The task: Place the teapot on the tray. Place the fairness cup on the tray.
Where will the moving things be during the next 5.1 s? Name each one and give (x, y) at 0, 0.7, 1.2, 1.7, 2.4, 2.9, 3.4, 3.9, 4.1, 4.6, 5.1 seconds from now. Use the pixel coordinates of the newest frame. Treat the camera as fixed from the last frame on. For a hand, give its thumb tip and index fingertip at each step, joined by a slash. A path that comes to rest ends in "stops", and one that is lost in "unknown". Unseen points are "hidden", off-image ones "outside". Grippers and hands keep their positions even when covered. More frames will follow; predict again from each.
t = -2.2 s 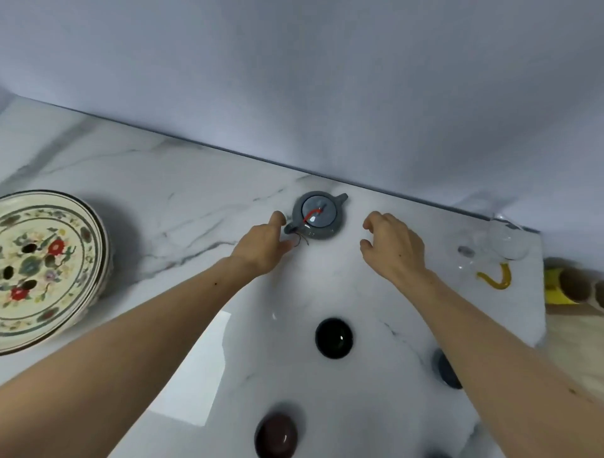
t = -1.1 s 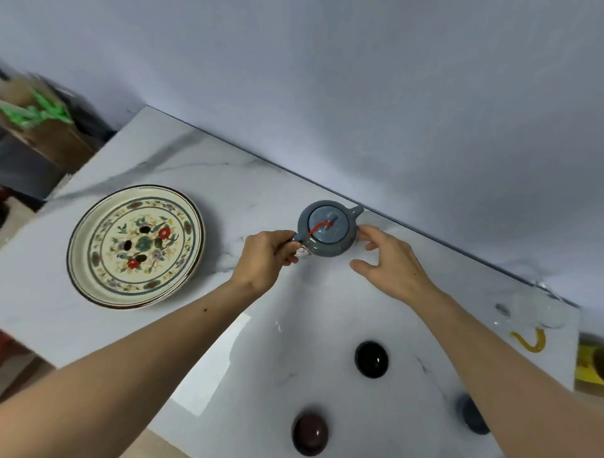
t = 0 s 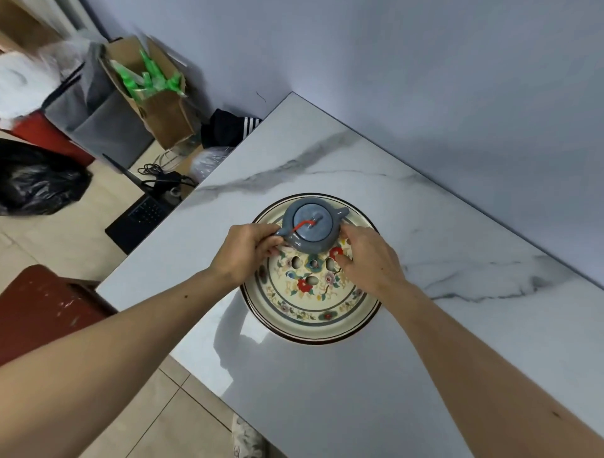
glass fairness cup with amber handle: outside outside outside outside outside outside outside (505, 285) (414, 269) (362, 257) (360, 250)
left hand: (280, 235)/(283, 239) (280, 246)/(264, 226) (443, 257)/(445, 232) outside outside outside outside (404, 345)/(397, 331) (337, 331)/(331, 317) (300, 321)/(299, 310) (298, 314)/(298, 306)
right hand: (337, 253)/(339, 229) (346, 261)/(347, 237) (527, 337)/(526, 304) outside outside outside outside (533, 335)/(522, 340) (439, 311)/(432, 316) (381, 290)/(377, 293) (378, 279)/(376, 280)

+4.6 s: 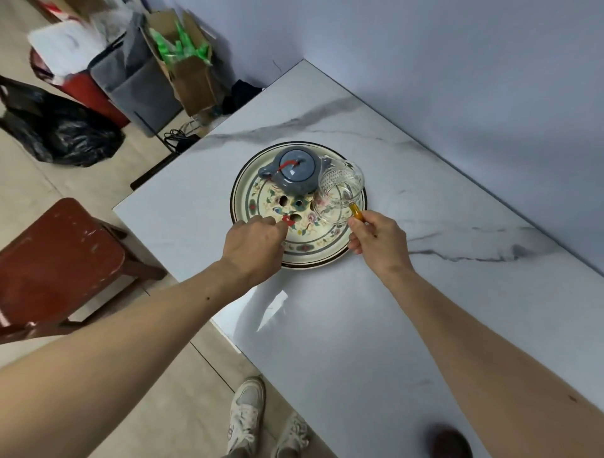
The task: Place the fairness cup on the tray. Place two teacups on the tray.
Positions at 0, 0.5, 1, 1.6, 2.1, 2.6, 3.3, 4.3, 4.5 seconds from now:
dark green teacup: (529, 394) (529, 394) (529, 394) (529, 394) (529, 394) (525, 392) (492, 374) (257, 217) (258, 205)
blue-gray teacup: outside outside outside outside outside outside outside (308, 228) (292, 221)
left hand: (277, 239)/(277, 233) (276, 234)/(278, 230) (327, 239)/(329, 230) (484, 367)/(479, 355) (528, 423)/(534, 375) (521, 416)/(526, 372) (485, 398)/(494, 353) (255, 236)/(250, 201) (256, 224)/(252, 191)
right hand: (352, 220)/(349, 224) (350, 212)/(350, 215) (404, 261)/(411, 250) (581, 425)/(591, 406) outside outside (573, 450)/outside (290, 246)/(324, 213) (276, 239)/(309, 214)

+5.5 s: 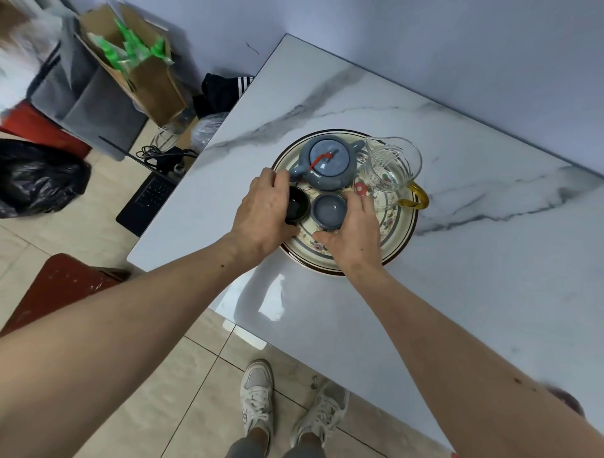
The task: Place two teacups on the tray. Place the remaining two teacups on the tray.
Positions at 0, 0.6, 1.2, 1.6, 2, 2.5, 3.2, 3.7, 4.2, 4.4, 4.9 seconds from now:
reddish-brown teacup: (565, 401) (565, 401) (565, 401) (565, 401) (580, 424) outside (603, 389) (385, 286) (340, 246) (345, 245) (346, 247)
dark slate teacup: outside outside outside outside outside outside outside (483, 289) (390, 236) (384, 232) (380, 232)
left hand: (296, 231)/(288, 185) (345, 241)/(353, 223) (596, 404)/(600, 383) (592, 444)/(601, 405) (569, 433)/(588, 408) outside (596, 416)/(602, 367) (377, 316)/(377, 267) (345, 265)/(330, 229) (352, 263)/(332, 226) (355, 273)/(339, 229)
right hand: (312, 235)/(340, 197) (415, 281)/(427, 260) outside outside outside outside outside (458, 312)/(489, 268) (368, 256)/(397, 220) (364, 252)/(389, 217) (363, 252)/(386, 213)

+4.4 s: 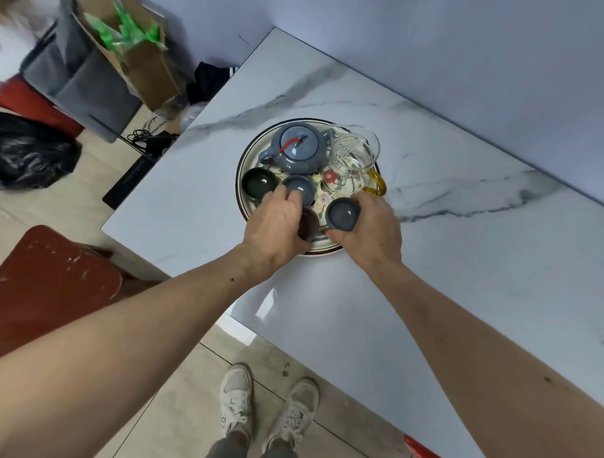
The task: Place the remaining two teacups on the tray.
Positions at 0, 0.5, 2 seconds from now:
left hand: (312, 242)/(296, 206) (315, 252)/(302, 210) (301, 228)/(301, 199)
right hand: (325, 233)/(350, 202) (325, 233)/(349, 199) (407, 263)/(423, 235)

